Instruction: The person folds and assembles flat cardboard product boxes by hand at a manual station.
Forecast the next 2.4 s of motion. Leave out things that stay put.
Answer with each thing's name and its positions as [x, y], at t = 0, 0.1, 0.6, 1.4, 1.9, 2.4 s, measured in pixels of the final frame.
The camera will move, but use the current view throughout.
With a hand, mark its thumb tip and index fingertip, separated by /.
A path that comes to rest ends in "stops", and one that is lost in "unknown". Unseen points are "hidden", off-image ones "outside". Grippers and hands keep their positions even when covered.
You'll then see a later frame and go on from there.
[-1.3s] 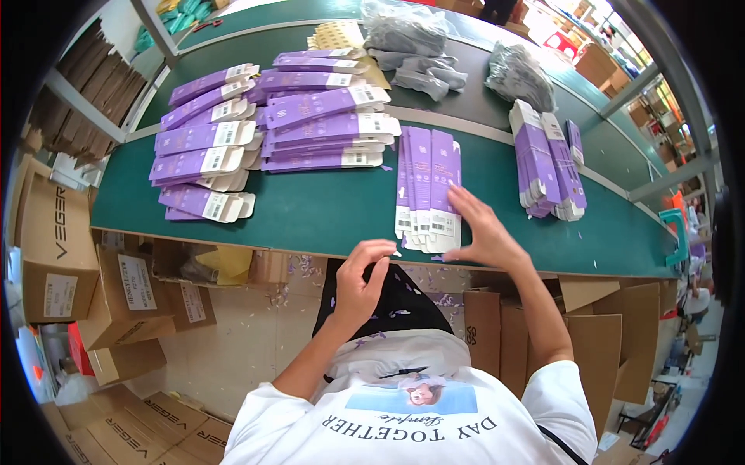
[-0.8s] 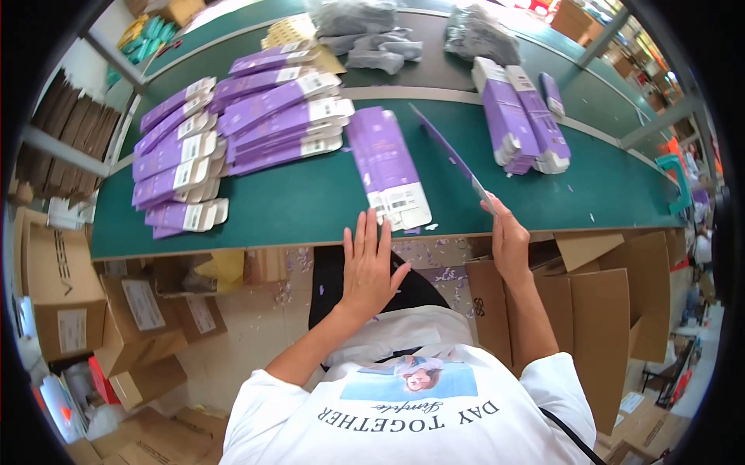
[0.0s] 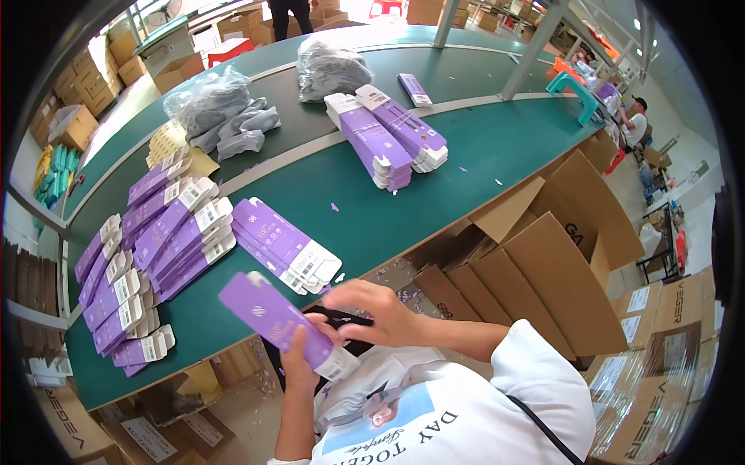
purple cardboard product box: [287, 327] [300, 326] [309, 318] [316, 349] [325, 350] [327, 361]
left hand: [300, 330]/[312, 310] [326, 330]/[328, 318] [338, 368]/[344, 353] [297, 344]/[278, 324] [311, 341]/[305, 328] [304, 343]/[304, 342]
right hand: [339, 331]/[330, 308] [312, 331]/[302, 311] [303, 313]/[300, 314] [311, 344]/[322, 344] [320, 320]/[316, 311] [322, 331]/[317, 327]

